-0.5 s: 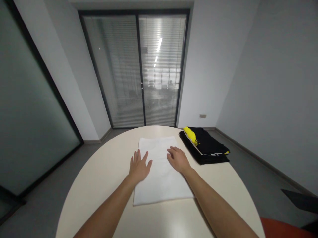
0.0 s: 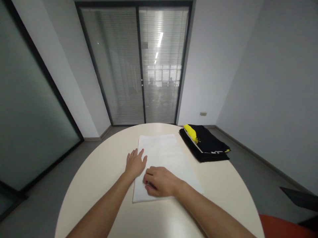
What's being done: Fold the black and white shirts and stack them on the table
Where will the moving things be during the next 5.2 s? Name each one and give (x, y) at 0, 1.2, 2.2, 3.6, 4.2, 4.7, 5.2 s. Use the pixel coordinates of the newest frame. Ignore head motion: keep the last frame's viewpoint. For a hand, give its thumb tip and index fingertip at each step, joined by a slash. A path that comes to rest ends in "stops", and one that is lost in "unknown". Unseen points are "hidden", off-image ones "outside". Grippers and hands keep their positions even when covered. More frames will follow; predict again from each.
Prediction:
white shirt: (162, 164) (160, 180) (160, 182) (161, 191) (161, 196) (160, 173) (160, 174)
left hand: (145, 157)/(143, 150) (141, 155)/(141, 149) (143, 148)/(140, 141) (134, 182)/(139, 176) (139, 161)/(136, 163) (139, 154)/(137, 154) (147, 180)/(150, 160)
right hand: (149, 188)/(147, 185) (162, 171)/(159, 158) (173, 144)/(174, 143) (189, 180)/(183, 176) (181, 165)/(187, 166) (180, 153)/(183, 155) (168, 179)/(164, 159)

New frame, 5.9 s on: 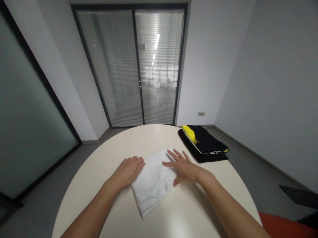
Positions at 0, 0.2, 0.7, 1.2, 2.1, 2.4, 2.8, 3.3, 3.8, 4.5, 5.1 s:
white shirt: (156, 180) (161, 178) (165, 177) (166, 177) (177, 161) (193, 147) (203, 138) stops
left hand: (145, 164)/(144, 166) (148, 168)/(142, 178) (158, 182)/(162, 165) (160, 178)/(163, 164) (149, 163)/(147, 156) (149, 164)/(147, 157) (148, 163)/(147, 157) (149, 164)/(148, 157) (152, 167)/(151, 157) (154, 172)/(153, 160) (153, 172)/(153, 160)
right hand: (175, 186)/(163, 164) (183, 162)/(175, 153) (170, 161)/(171, 152) (171, 159)/(180, 163) (176, 140)/(178, 139) unknown

